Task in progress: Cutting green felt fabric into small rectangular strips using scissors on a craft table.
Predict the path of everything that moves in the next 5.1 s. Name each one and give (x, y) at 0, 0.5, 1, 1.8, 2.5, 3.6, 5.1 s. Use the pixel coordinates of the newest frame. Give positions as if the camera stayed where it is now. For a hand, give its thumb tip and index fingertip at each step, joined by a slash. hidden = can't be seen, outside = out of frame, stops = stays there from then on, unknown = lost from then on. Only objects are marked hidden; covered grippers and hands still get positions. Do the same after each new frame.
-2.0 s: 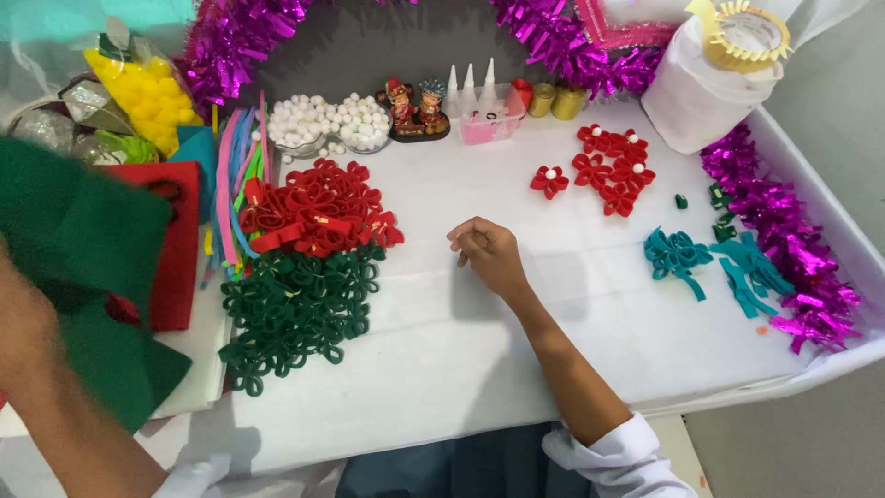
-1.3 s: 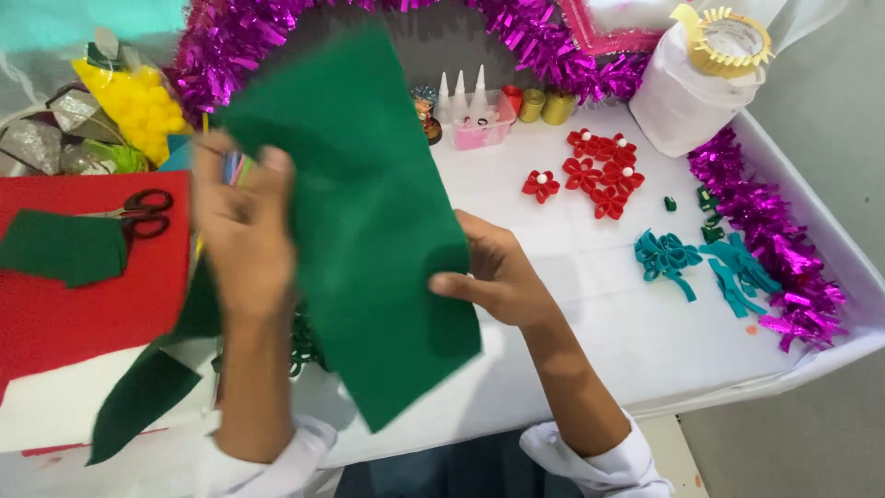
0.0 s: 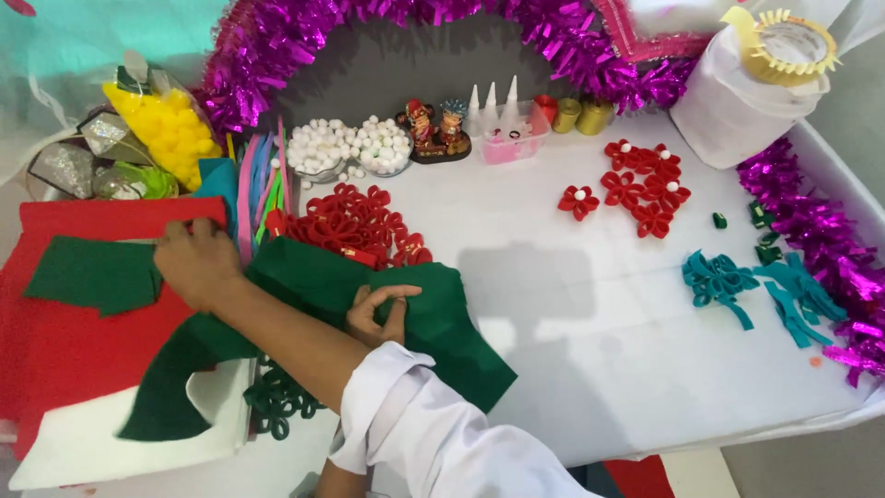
black-handled scissors: (156, 242) (168, 249) (346, 181) (572, 316) (615, 404) (598, 363) (557, 343)
left hand: (400, 301)/(416, 292) (405, 299)/(415, 297) (436, 324)/(413, 265) (449, 330)/(411, 266) (478, 390)/(453, 282) (504, 391)/(475, 284) (488, 357)/(469, 278)
right hand: (178, 259)/(169, 254) (195, 249)/(201, 238) (341, 212)/(352, 163) (514, 320)/(535, 301) (612, 424)/(598, 411) (586, 399)/(614, 371) (548, 366)/(573, 343)

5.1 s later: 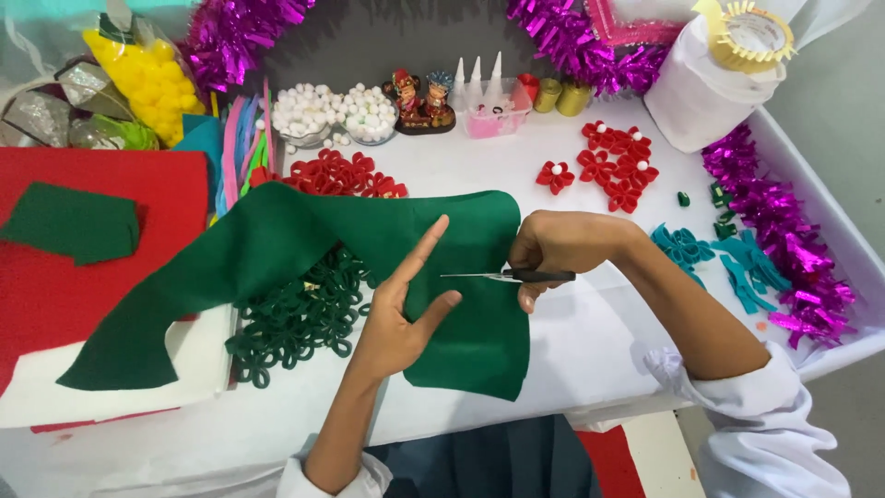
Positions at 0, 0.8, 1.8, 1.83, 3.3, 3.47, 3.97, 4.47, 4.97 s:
large green felt sheet: (283, 238) (285, 237) (266, 247) (266, 247) (119, 282) stops
black-handled scissors: (520, 275) (508, 276) (521, 257) (532, 250) (552, 200) (562, 199) (513, 227) (480, 265) (548, 339)
square green felt piece: hidden hidden (464, 328) (461, 328) hidden hidden (404, 247) (483, 331) (423, 325)
left hand: (458, 290)/(442, 216) (462, 286)/(445, 210) (441, 277)/(370, 200) (440, 278)/(372, 202) unknown
right hand: (515, 310)/(539, 291) (505, 311)/(533, 290) (514, 298)/(520, 272) (522, 295)/(516, 267) (513, 209)/(516, 191) (525, 199)/(529, 180) (464, 252)/(464, 211) (457, 297)/(450, 271) (518, 364)/(539, 353)

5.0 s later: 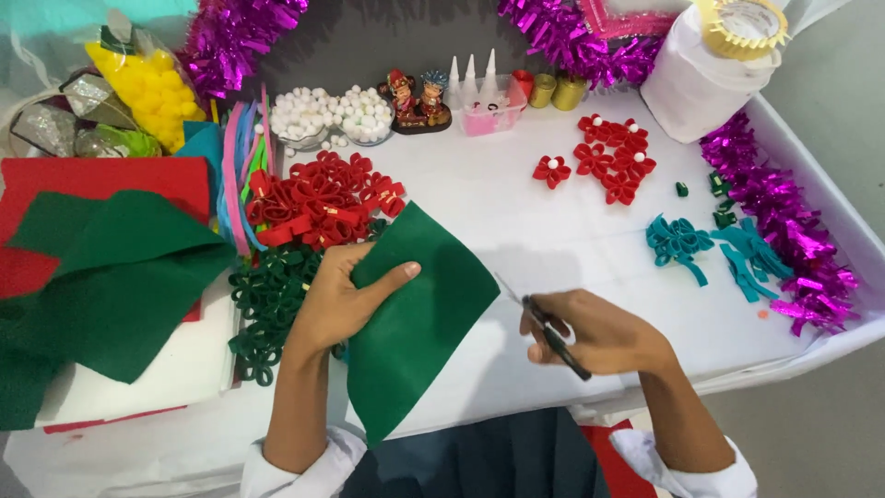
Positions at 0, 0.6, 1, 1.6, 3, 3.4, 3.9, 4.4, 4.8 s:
black-handled scissors: (543, 328) (537, 333) (537, 332) (538, 327) (536, 308) (531, 303) (529, 300) stops
square green felt piece: (418, 315) (423, 318) (424, 320) (436, 322) (459, 318) stops
left hand: (423, 260)/(401, 294) (427, 262)/(403, 299) (423, 269)/(404, 302) (439, 289)/(432, 302) (466, 292)/(444, 310) (467, 294)/(451, 308) (469, 296)/(462, 294) (448, 292)/(446, 298) (451, 285)/(447, 301)
right hand: (514, 353)/(536, 343) (496, 358)/(540, 360) (504, 358)/(547, 362) (517, 361)/(564, 357) (518, 343)/(556, 331) (515, 336)/(551, 322) (517, 327)/(549, 316) (511, 334)/(545, 316) (509, 328)/(537, 308)

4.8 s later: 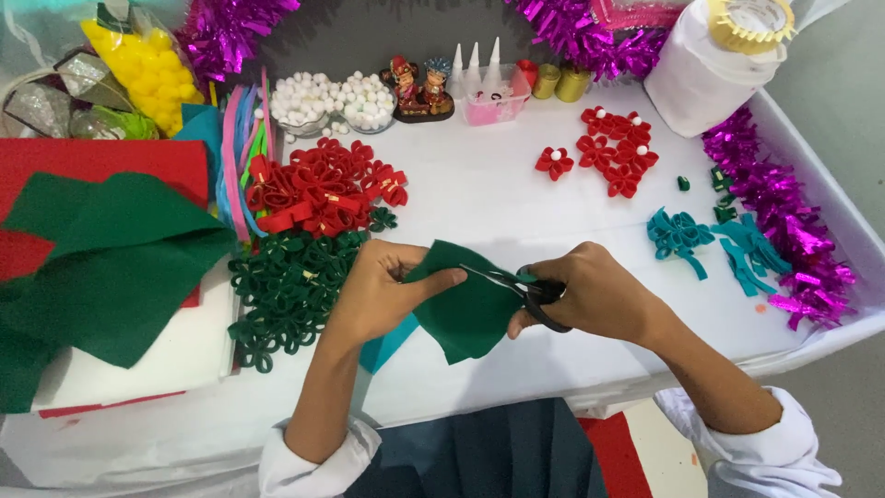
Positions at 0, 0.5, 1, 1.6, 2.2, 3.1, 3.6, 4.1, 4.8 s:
black-handled scissors: (527, 290) (528, 287) (524, 282) (512, 284) (516, 285) (549, 215) (533, 192) (510, 307) (541, 242)
square green felt piece: (463, 303) (473, 304) (473, 310) (462, 317) (418, 350) stops
narrow green felt strip: hidden hidden hidden (501, 261) (501, 259) (484, 246) (479, 244) (473, 267) (468, 267)
left hand: (456, 275)/(452, 290) (467, 274)/(467, 286) (466, 273)/(470, 283) (461, 267)/(461, 284) (468, 256)/(461, 235) (471, 267)/(476, 237) (470, 284)/(473, 245) (454, 268)/(456, 230) (469, 275)/(441, 225)
right hand: (513, 318)/(540, 300) (512, 316)/(546, 303) (510, 314)/(540, 297) (494, 311)/(529, 305) (511, 305)/(541, 302) (502, 236)/(501, 214) (487, 212)/(493, 204) (479, 280)/(478, 283) (488, 255)/(489, 237)

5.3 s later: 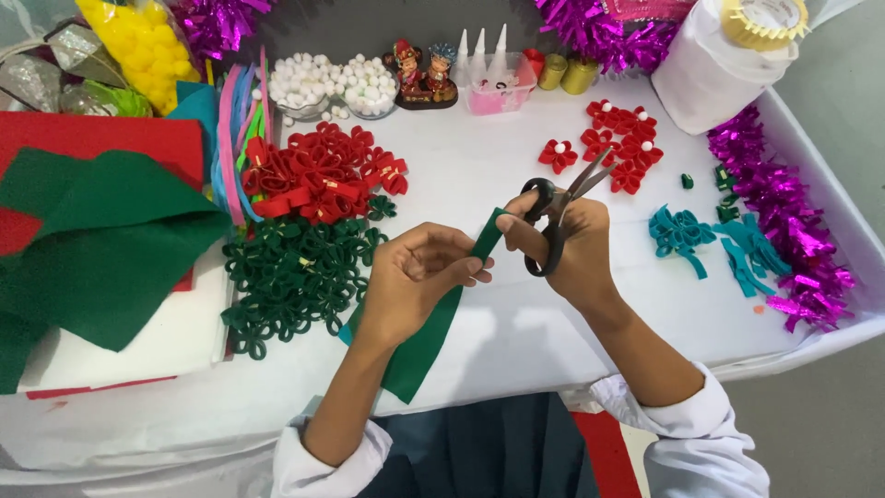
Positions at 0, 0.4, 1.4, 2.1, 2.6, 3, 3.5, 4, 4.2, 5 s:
black-handled scissors: (556, 212) (541, 263) (579, 239) (496, 276) (475, 260) (493, 240) (505, 273) (487, 270) (488, 275) (524, 289)
square green felt piece: (419, 346) (419, 346) (419, 346) (419, 324) (423, 329) (430, 289) (470, 247) (472, 273) (469, 273) (450, 235)
narrow green felt strip: (487, 239) (462, 221) (496, 262) (498, 295) stops
left hand: (483, 264)/(477, 245) (458, 248)/(459, 233) (467, 280)/(467, 260) (405, 283)/(376, 287) (406, 260)/(394, 261) (402, 243)/(400, 238) (446, 257)/(455, 227) (450, 262)/(458, 228) (462, 256)/(453, 221) (401, 193)/(411, 188)
right hand: (492, 222)/(498, 223) (565, 263)/(512, 312) (608, 238)/(576, 296) (480, 293)/(490, 295) (468, 280)/(479, 280) (460, 253)/(464, 256) (466, 248)/(478, 256) (462, 263)/(471, 258) (466, 274)/(471, 259) (472, 292)/(485, 292)

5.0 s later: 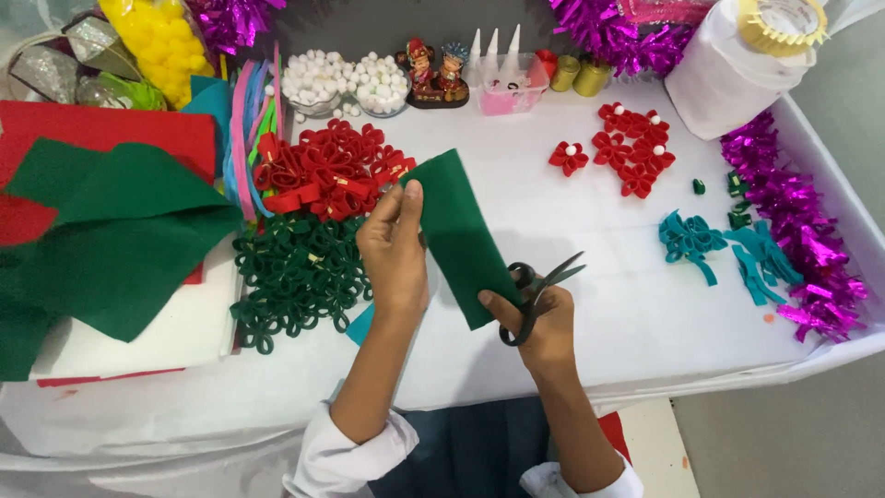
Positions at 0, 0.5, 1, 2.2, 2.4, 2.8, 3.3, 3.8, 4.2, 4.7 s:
black-handled scissors: (532, 293) (519, 303) (498, 375) (502, 360) (499, 364) (504, 352) (500, 346) (506, 342) (508, 335) (506, 333)
square green felt piece: (460, 238) (457, 230) (415, 209) (424, 214) (422, 215) (440, 226) (441, 225) (451, 233) (448, 238) (450, 243)
left hand: (411, 194)/(421, 190) (434, 239)/(458, 247) (394, 208)/(406, 182) (409, 223)/(400, 181) (408, 223)/(407, 188) (423, 230)/(420, 187) (426, 229)/(429, 186) (435, 236)/(440, 192) (435, 240)/(441, 197) (433, 239)/(464, 227)
right hand: (479, 295)/(493, 295) (469, 295)/(486, 293) (525, 387)/(462, 424) (535, 372)/(496, 419) (531, 374)/(491, 422) (531, 366)/(489, 410) (519, 366)/(491, 402) (531, 361)/(499, 400) (537, 353)/(498, 396) (532, 347)/(496, 394)

